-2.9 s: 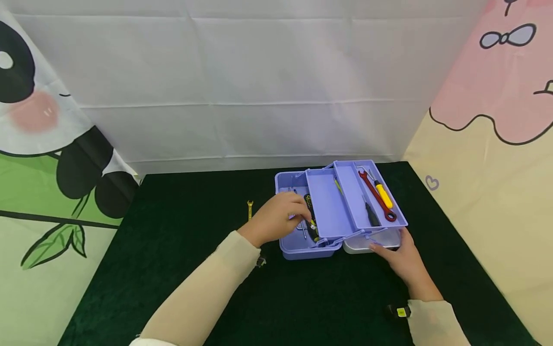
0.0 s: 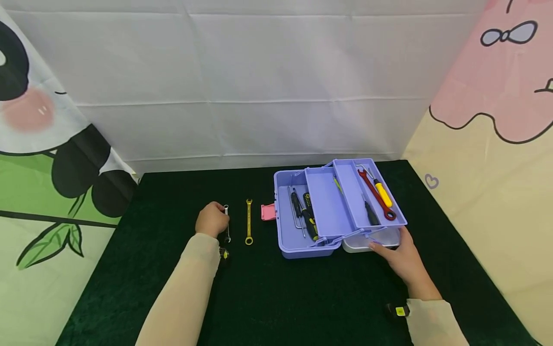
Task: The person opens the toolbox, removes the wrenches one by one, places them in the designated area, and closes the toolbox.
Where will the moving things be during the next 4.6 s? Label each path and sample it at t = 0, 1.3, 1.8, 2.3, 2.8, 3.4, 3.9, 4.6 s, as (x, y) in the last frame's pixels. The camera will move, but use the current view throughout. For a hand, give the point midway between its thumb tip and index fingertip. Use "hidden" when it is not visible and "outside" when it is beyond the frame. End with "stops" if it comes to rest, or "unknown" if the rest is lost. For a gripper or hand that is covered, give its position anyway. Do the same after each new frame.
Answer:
left hand: (218, 214) (263, 189) (302, 183) (356, 191) (374, 198) (378, 209) stops

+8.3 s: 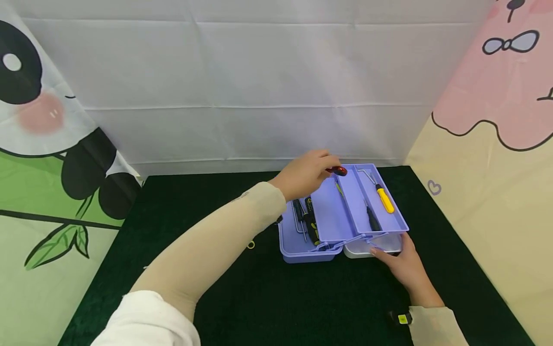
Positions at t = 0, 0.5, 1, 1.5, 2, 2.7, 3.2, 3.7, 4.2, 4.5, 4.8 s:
red wrench: (332, 170) (270, 162) (216, 164) (200, 191) (197, 208) (197, 219) (199, 223) (199, 226) (199, 227) (200, 227) (194, 225)
left hand: (328, 173) (271, 165) (225, 167) (203, 183) (197, 197) (197, 205) (196, 209) (196, 214) stops

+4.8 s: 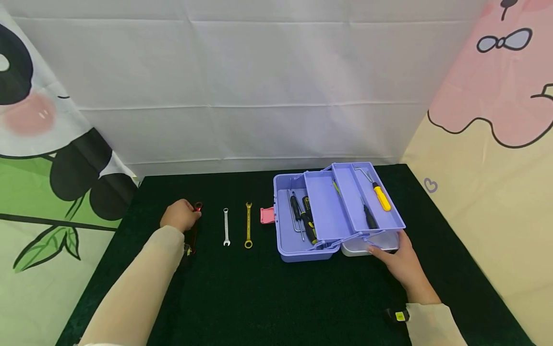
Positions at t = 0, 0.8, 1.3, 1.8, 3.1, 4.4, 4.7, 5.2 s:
left hand: (190, 213) (222, 216) (245, 232) (263, 240) (278, 240) stops
right hand: (373, 230) (373, 229) (376, 232) (376, 233) (375, 231) (395, 222) (393, 219) (394, 216)

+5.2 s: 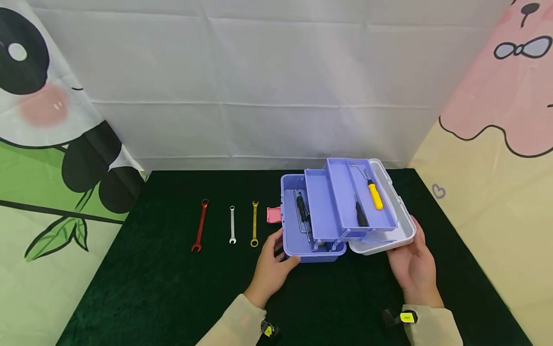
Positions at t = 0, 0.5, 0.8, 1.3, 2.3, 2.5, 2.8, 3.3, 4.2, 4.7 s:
purple toolbox with white lid: (342, 211) (341, 210) (339, 209) (337, 208) (329, 207) (326, 207) (320, 207) (319, 207) (315, 211) (314, 212)
right hand: (403, 220) (400, 215) (395, 212) (384, 206) (351, 211) (340, 212) (316, 216) (290, 229) (279, 242) (279, 240)

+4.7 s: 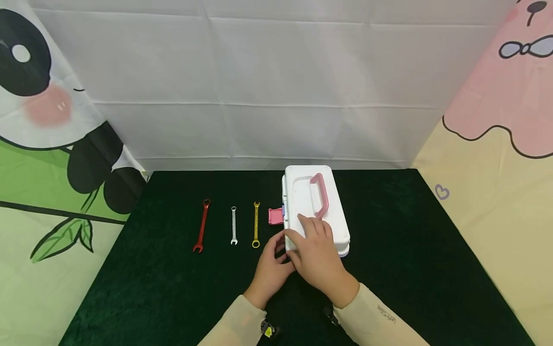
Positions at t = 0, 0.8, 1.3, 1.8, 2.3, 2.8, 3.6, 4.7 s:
left hand: (285, 242) (269, 230) (260, 208) (262, 205) (264, 206) (265, 205) (270, 200) (276, 201)
right hand: (279, 242) (323, 226) stops

